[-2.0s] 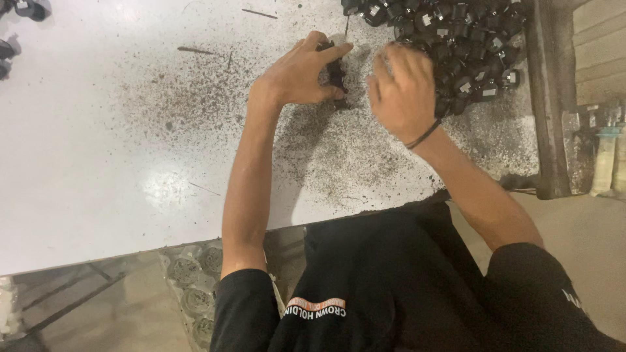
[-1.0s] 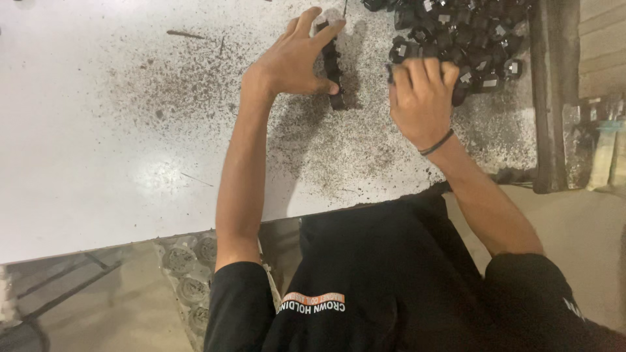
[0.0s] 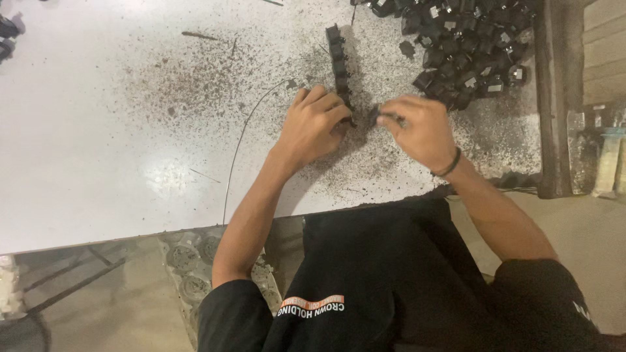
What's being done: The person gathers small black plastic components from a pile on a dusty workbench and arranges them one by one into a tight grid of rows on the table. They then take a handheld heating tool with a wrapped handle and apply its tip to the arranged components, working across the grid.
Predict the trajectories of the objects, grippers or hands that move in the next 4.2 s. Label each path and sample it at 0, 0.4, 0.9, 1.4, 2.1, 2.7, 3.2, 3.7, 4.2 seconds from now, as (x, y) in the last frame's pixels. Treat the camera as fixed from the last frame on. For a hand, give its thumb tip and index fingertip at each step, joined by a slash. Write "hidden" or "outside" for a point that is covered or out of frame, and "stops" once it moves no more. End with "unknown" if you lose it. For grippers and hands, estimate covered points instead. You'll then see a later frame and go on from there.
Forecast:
black plastic component: (377, 115) (348, 133) stops
black plastic component: hidden hidden (394, 88) (361, 164) hidden hidden (350, 148) stops
black plastic component: hidden hidden (405, 131) (405, 131) (359, 175) (355, 169) (352, 164) stops
black plastic component: hidden hidden hidden hidden hidden (408, 97) (351, 26) hidden hidden
left hand: (343, 124)/(345, 115) (342, 123)/(345, 115) (348, 145)/(353, 133) (348, 143)/(350, 136) (351, 158)/(351, 151) (352, 175)/(353, 166) (330, 23)/(337, 13) (348, 21)/(356, 15) (355, 25)/(364, 14)
right hand: (380, 118)/(382, 110) (390, 107)/(396, 91) (403, 98)/(395, 82) (369, 166)/(374, 163) (366, 180)/(371, 172) (410, 115)/(399, 95) (362, 25)/(367, 13) (383, 63)/(388, 55) (366, 52)/(373, 46)

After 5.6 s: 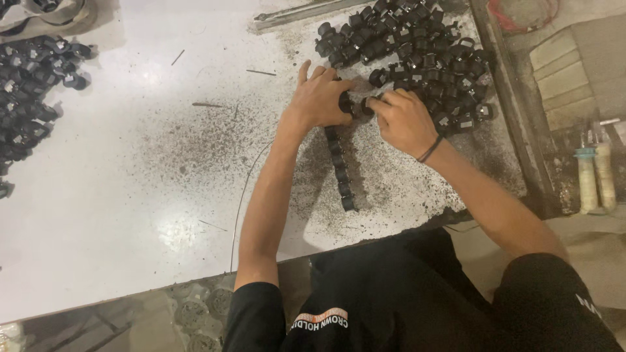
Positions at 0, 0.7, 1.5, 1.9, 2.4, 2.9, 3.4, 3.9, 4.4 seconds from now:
black plastic component: (368, 106) hidden hidden hidden hidden (351, 111) stops
black plastic component: hidden (362, 79) hidden hidden hidden (355, 124) stops
black plastic component: hidden hidden (390, 104) (387, 132) (371, 143) stops
black plastic component: hidden hidden hidden hidden (400, 104) (381, 168) (375, 161) (369, 155) (362, 148)
black plastic component: hidden hidden hidden hidden hidden hidden (411, 108) (374, 177) hidden
left hand: (346, 123)/(352, 85) (348, 129)/(351, 80) (353, 146)/(357, 78) (354, 148)/(355, 76) (354, 150)/(353, 80) (361, 155)/(359, 145) (361, 164)/(362, 158) (365, 169)/(366, 165) (370, 185)/(372, 178)
right hand: (382, 113)/(371, 101) (375, 91)/(367, 75) (385, 110)/(384, 94) (381, 135)/(382, 127) (404, 122)/(394, 108) (389, 171)/(390, 163) (407, 122)/(406, 114) (384, 170)/(388, 165) (386, 207)/(392, 196)

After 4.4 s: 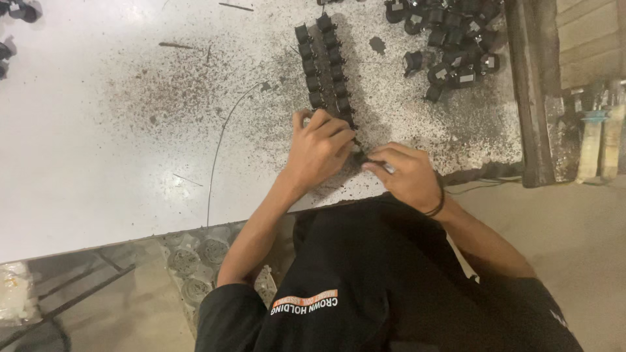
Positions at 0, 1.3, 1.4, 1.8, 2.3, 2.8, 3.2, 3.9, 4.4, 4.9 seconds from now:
black plastic component: (360, 158) (348, 133) stops
black plastic component: hidden hidden outside (366, 42) hidden hidden hidden hidden hidden hidden
black plastic component: hidden hidden hidden hidden hidden hidden hidden hidden (378, 75) (359, 51)
left hand: (349, 143)/(350, 136) (321, 22)/(327, 10) (322, 20)/(328, 5) (344, 12)/(345, 3) (347, 12)/(349, 0) (345, 14)/(355, 3) (349, 38)/(360, 8) (359, 52)/(373, 7) stops
right hand: (364, 167)/(372, 155) (351, 10)/(361, 5) outside (383, 50)/(372, 34) (367, 29)/(378, 27) (357, 36)/(362, 31) (385, 30)/(385, 15) (396, 70)/(396, 56) (377, 92)/(379, 69) (387, 44)/(392, 41)

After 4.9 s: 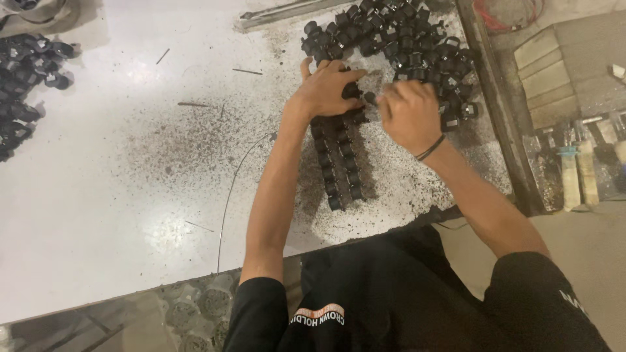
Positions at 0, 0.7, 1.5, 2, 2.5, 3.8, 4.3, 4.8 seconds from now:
black plastic component: hidden hidden (385, 144) (378, 131) stops
black plastic component: hidden hidden hidden hidden (397, 156) hidden (369, 142) (369, 142)
left hand: (359, 110)/(364, 72) (354, 124)/(358, 77) (360, 140)/(360, 72) (360, 139)/(359, 72) (372, 142)/(369, 115) (371, 162)/(373, 158) (372, 176)/(376, 170) (376, 191)/(376, 184)
right hand: (381, 100)/(385, 98) (383, 98)/(383, 91) (385, 146)/(385, 140) (390, 62)/(388, 48) (393, 165)/(396, 148) (401, 137)/(407, 132) (400, 190)/(395, 178) (441, 122)/(438, 102)

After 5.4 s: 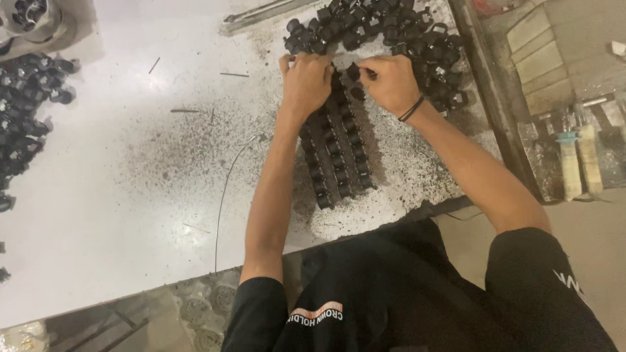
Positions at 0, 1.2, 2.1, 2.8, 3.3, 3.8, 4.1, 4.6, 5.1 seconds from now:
black plastic component: hidden hidden (398, 69) (386, 101) (367, 94) stops
black plastic component: hidden hidden hidden hidden hidden hidden hidden (408, 133) (390, 141)
left hand: (328, 68)/(331, 57) (351, 72)/(357, 57) (361, 100)/(365, 66) (360, 99)/(365, 65) (362, 101)/(366, 67) (365, 116)/(365, 66) (364, 117)/(365, 64) (374, 127)/(369, 94) (368, 127)/(369, 121)
right hand: (364, 73)/(361, 65) (375, 66)/(370, 55) (396, 89)/(390, 76) (383, 114)/(386, 95) (387, 101)/(385, 92) (380, 132)/(383, 127) (409, 99)/(414, 85) (403, 143)/(408, 124) (387, 155)/(391, 136)

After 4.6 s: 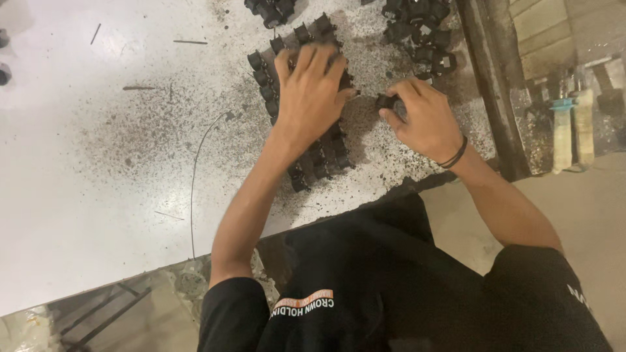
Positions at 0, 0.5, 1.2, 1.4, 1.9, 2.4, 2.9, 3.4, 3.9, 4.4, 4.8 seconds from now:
black plastic component: (386, 104) (367, 113) hidden hidden hidden (346, 89) (346, 89) (346, 89) hidden hidden hidden
black plastic component: hidden hidden (383, 104) (359, 121) (357, 115) (354, 109) (351, 103) (351, 103) hidden hidden hidden
black plastic component: hidden hidden hidden (421, 83) (394, 116) (360, 143) (360, 143) (360, 143) hidden hidden hidden
black plastic component: hidden hidden hidden hidden hidden (419, 81) (363, 149) (363, 141) (362, 133) stops
black plastic component: hidden hidden hidden hidden hidden hidden hidden (410, 80) (347, 19) hidden hidden
black plastic component: hidden hidden hidden hidden hidden hidden hidden hidden hidden (375, 47) (349, 31)
left hand: (351, 97)/(343, 59) (344, 97)/(345, 90) (347, 113)/(350, 103) (350, 108)/(352, 104) (353, 129)/(355, 119) (352, 127)/(353, 125) (359, 138)/(359, 135) (366, 158)/(365, 150) (323, 22)/(322, 13) (345, 16)/(344, 13) (342, 17)/(351, 1)
right hand: (382, 114)/(388, 92) (365, 127)/(369, 106) (382, 114)/(385, 97) (366, 131)/(372, 124) (390, 124)/(401, 110) (416, 99)/(423, 80) (379, 164)/(374, 154) (414, 81)/(417, 77) (358, 10)/(363, 2) (375, 55)/(384, 44) (387, 21)/(385, 8)

